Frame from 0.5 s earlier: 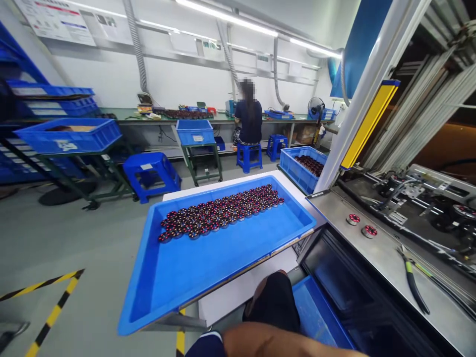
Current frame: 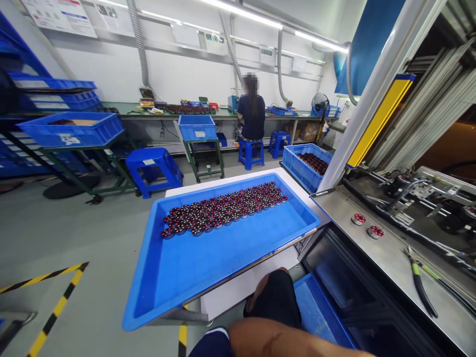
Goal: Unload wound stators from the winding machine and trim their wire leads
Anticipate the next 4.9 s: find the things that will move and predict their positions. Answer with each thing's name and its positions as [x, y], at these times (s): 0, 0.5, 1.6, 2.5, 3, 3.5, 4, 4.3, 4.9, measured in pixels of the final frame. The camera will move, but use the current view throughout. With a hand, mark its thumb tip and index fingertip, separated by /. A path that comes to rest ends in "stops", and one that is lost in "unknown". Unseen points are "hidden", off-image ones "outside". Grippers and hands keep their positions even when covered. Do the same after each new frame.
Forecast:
copper-wound stator with wire leads: hidden outside outside outside outside outside outside outside [404, 356]
cutting pliers with green and black handles: [419, 274] [419, 274] [419, 274] [419, 274] [419, 274] [419, 274] [419, 274] [419, 274] outside

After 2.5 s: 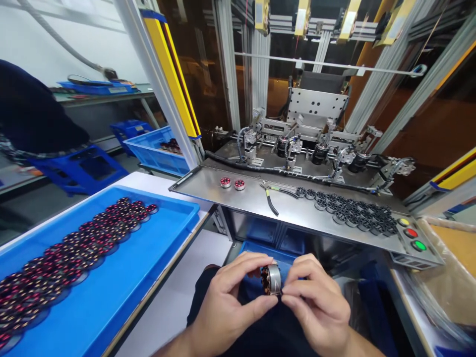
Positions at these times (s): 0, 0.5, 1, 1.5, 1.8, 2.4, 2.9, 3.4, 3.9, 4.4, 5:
copper-wound stator with wire leads: [271, 280] [270, 278] [269, 300] [251, 293] [235, 276] [221, 275] [247, 265] [250, 265] [247, 270] [246, 278] [249, 287]
cutting pliers with green and black handles: [271, 194] [271, 194] [271, 194] [271, 194] [271, 194] [290, 207] [280, 301] [275, 301] [276, 304] [273, 311] [274, 310]
left hand: [272, 298]/[273, 264] [264, 287]/[276, 269] [265, 308]/[278, 289] [251, 309]/[258, 282] [240, 291]/[242, 260] [218, 273]/[223, 264] [252, 275]/[253, 251] [255, 276]/[255, 253] [246, 278]/[247, 262] [245, 285]/[248, 273] [245, 294]/[251, 280]
right hand: [290, 294]/[286, 296] [312, 283]/[304, 278] [295, 269]/[298, 277] [281, 274]/[279, 281] [263, 203]/[270, 191] [283, 221]/[279, 210] [272, 321]/[273, 281] [271, 316]/[264, 280] [279, 314]/[266, 279] [274, 320]/[262, 285] [273, 320]/[261, 282]

